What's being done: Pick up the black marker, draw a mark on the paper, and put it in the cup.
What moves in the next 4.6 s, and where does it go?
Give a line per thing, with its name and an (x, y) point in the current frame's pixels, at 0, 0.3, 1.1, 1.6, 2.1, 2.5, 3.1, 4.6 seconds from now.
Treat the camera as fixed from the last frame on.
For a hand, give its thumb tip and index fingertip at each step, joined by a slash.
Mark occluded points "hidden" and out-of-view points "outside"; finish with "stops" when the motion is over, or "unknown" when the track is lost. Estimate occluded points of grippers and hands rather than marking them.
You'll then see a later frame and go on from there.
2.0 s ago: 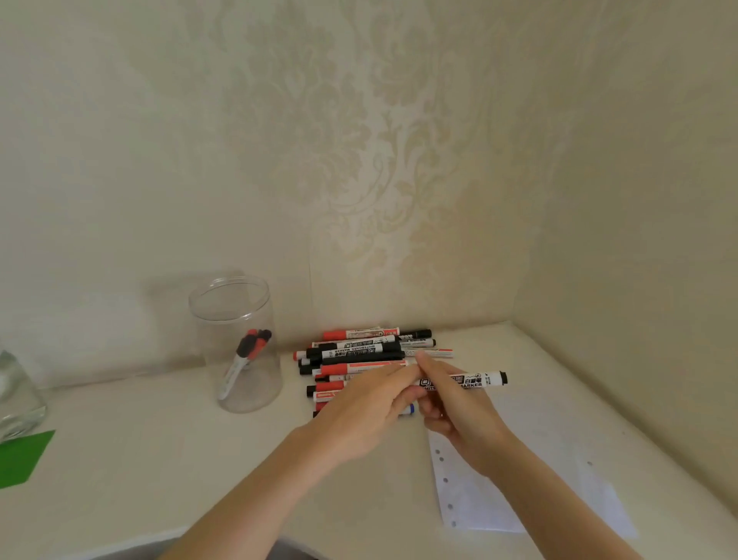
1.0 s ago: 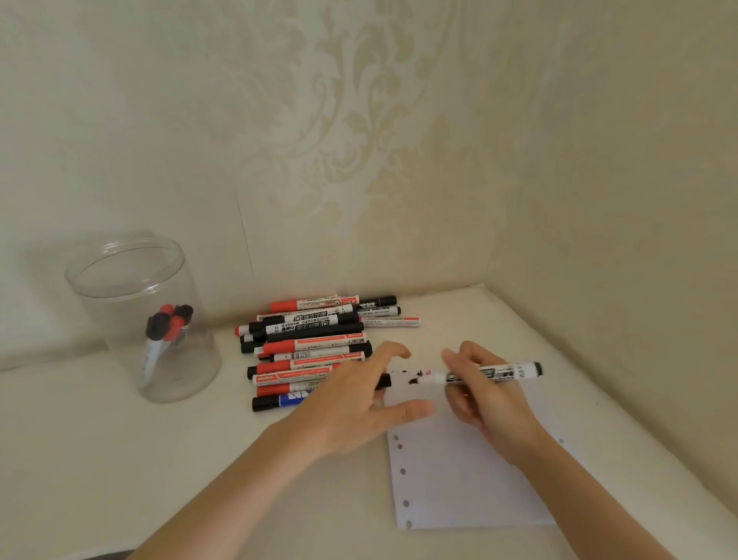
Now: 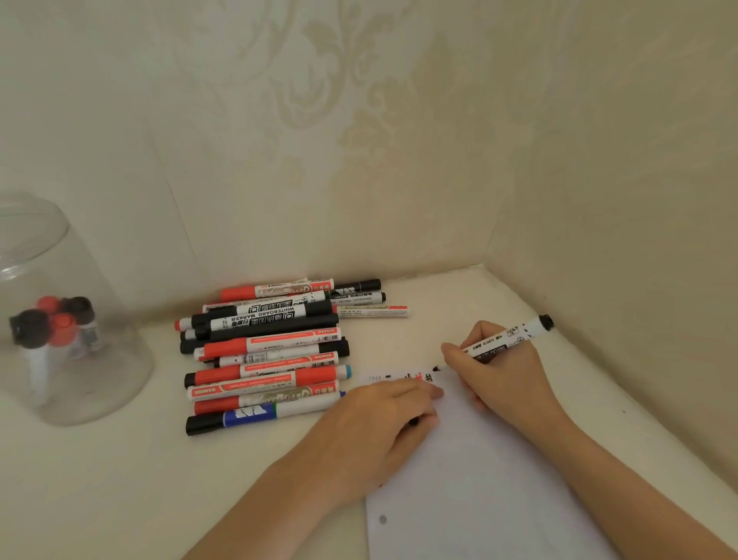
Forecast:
black marker with white barrel: (496, 343) (495, 343) (494, 343) (495, 343) (498, 342) (505, 320) (440, 377) (384, 390)
left hand: (433, 411)/(434, 416) (430, 414)/(429, 420) (430, 419)/(430, 421) (429, 418)/(431, 417) (430, 419)/(431, 418) (392, 364)/(422, 379) (303, 410)/(316, 387) (241, 400)/(279, 401)
right hand: (445, 346)/(468, 362) (447, 344)/(472, 364) (452, 347)/(480, 367) (448, 345)/(478, 366) (459, 350)/(481, 365) (478, 292)/(467, 322) (396, 371)/(413, 411) (341, 374)/(355, 407)

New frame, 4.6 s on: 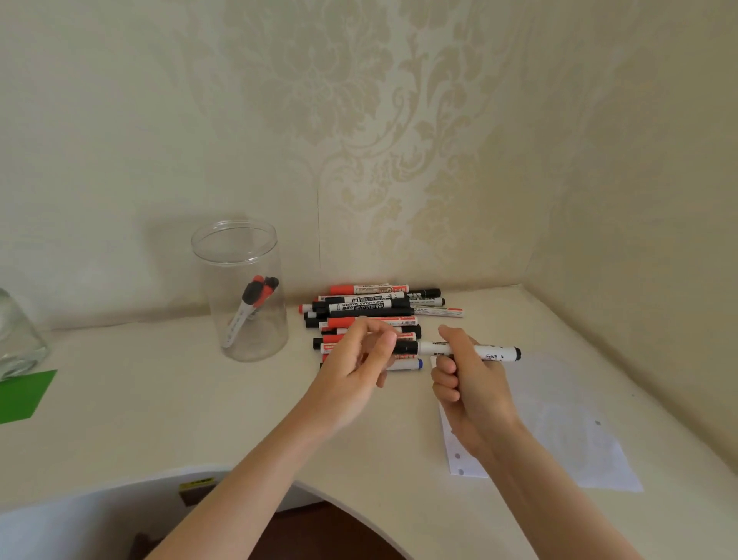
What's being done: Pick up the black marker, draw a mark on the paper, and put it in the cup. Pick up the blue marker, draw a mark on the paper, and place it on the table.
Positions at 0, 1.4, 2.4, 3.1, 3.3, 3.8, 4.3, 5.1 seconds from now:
black marker with white barrel: (455, 350) (425, 365) (232, 225) (242, 313) stops
blue and white marker: (390, 365) (390, 365) (390, 365) (400, 343) (441, 335) (505, 338) (566, 331) (538, 340)
left hand: (390, 330)/(401, 340) (396, 325)/(386, 351) (231, 195)/(227, 185) (383, 341)/(384, 335) (414, 342)/(419, 344) (445, 369)/(441, 343) (477, 370)/(483, 362) (498, 390)/(496, 379)
right hand: (435, 330)/(446, 346) (420, 346)/(419, 383) (359, 360)/(355, 343) (393, 338)/(400, 337) (441, 303)/(437, 336) (469, 326)/(503, 346) (526, 315)/(534, 336) (498, 330)/(517, 351)

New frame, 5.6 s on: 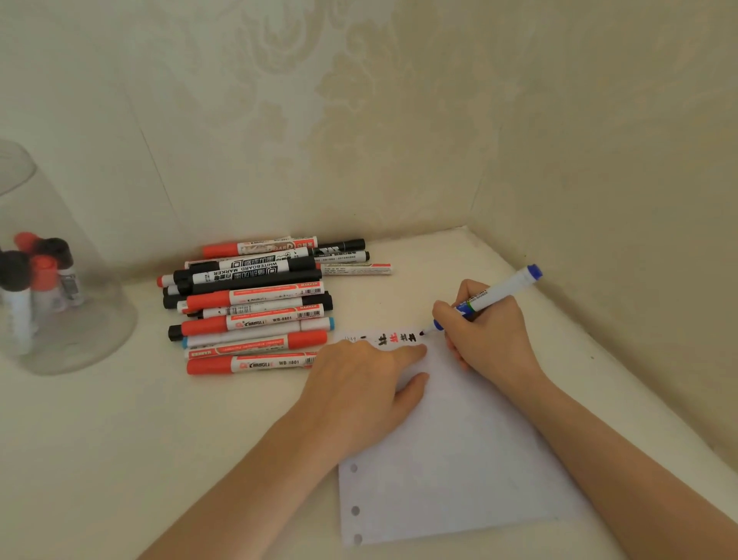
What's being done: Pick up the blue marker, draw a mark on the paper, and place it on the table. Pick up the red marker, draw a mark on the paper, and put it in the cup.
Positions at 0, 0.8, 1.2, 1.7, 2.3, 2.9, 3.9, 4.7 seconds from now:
blue and white marker: (484, 300) (484, 303) (484, 301) (501, 290) (494, 367) (456, 385) (473, 300) (462, 304)
red marker with white barrel: (256, 364) (256, 364) (256, 364) (256, 364) (256, 364) (256, 364) (266, 367) (476, 374)
left hand: (429, 362)/(435, 327) (428, 363)/(432, 329) (427, 364)/(435, 328) (393, 336)/(395, 337) (359, 395)/(373, 364) (369, 396)/(387, 381) (242, 402)/(244, 369) (445, 387)/(462, 388)
right hand: (441, 308)/(461, 321) (443, 311)/(462, 325) (443, 310)/(462, 325) (457, 263)/(457, 291) (455, 337)/(500, 380) (421, 353)/(462, 397) (495, 315)/(491, 300) (433, 331)/(449, 386)

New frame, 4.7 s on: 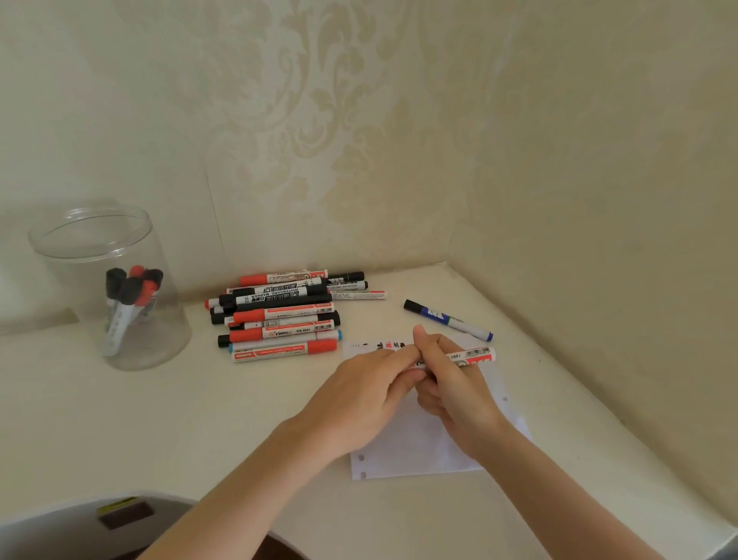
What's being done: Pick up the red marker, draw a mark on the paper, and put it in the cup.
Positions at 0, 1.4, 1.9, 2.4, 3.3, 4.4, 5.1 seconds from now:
red marker with white barrel: (444, 361) (457, 319) (452, 319) (451, 320) (464, 315) (402, 341) (300, 311)
left hand: (421, 366)/(432, 368) (400, 377)/(417, 378) (401, 378)/(419, 378) (401, 379)/(419, 377) (401, 367)/(406, 365) (365, 363)/(362, 345) (274, 302)/(285, 299)
right hand: (413, 330)/(424, 367) (418, 320)/(433, 328) (418, 323)/(431, 333) (417, 324)/(430, 335) (423, 307)/(436, 323) (376, 328)/(392, 348) (318, 285)/(319, 324)

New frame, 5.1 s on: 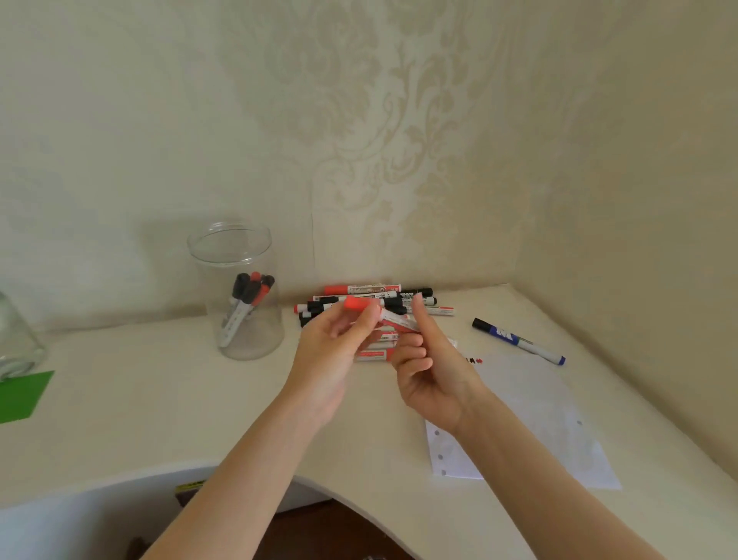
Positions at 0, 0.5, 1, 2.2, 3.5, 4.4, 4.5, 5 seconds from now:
red marker with white barrel: (390, 318) (206, 182) hidden (247, 288) stops
red marker with white barrel: (371, 354) (371, 354) (384, 316) (522, 374) (527, 336) stops
left hand: (378, 308)/(383, 306) (206, 155)/(197, 136) (305, 230)/(311, 222) (504, 378)/(495, 383) (481, 376)/(493, 358) stops
right hand: (413, 296)/(411, 330) (376, 348)/(370, 338) (384, 321)/(384, 340) (493, 357)/(522, 380) (495, 339)/(509, 351) (497, 340)/(513, 351) (493, 339)/(511, 350) (502, 345)/(515, 352)

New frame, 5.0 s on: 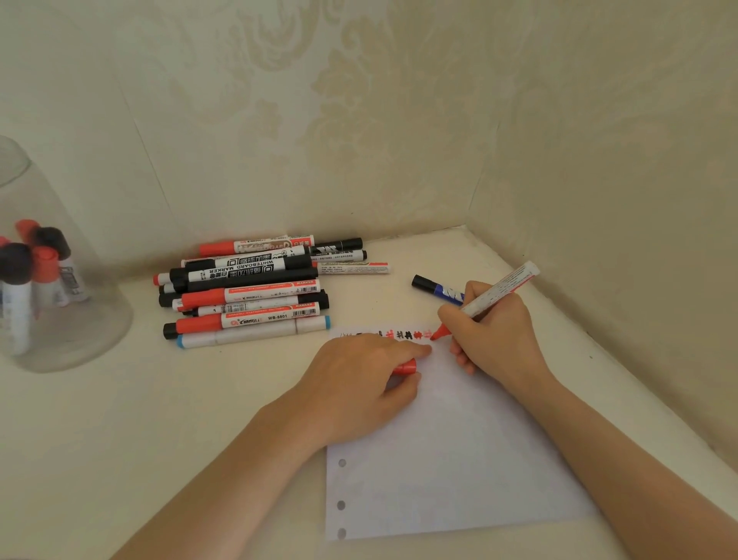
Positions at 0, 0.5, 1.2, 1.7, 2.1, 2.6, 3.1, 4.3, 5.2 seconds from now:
red marker with white barrel: (487, 300) (499, 292) (485, 309) (487, 307) (504, 301) (473, 306) (390, 309) outside outside
left hand: (417, 363)/(436, 336) (400, 351)/(404, 360) (401, 357)/(423, 353) (402, 357)/(424, 354) (399, 351)/(419, 345) (349, 328)/(364, 311) (308, 329)/(321, 318) outside (165, 300)/(180, 291)
right hand: (451, 312)/(468, 323) (456, 292)/(470, 306) (447, 312)/(465, 327) (452, 310)/(466, 328) (460, 290)/(469, 313) (437, 287)/(452, 318) (354, 281)/(372, 323) (233, 336)/(233, 307) (257, 333)/(256, 308)

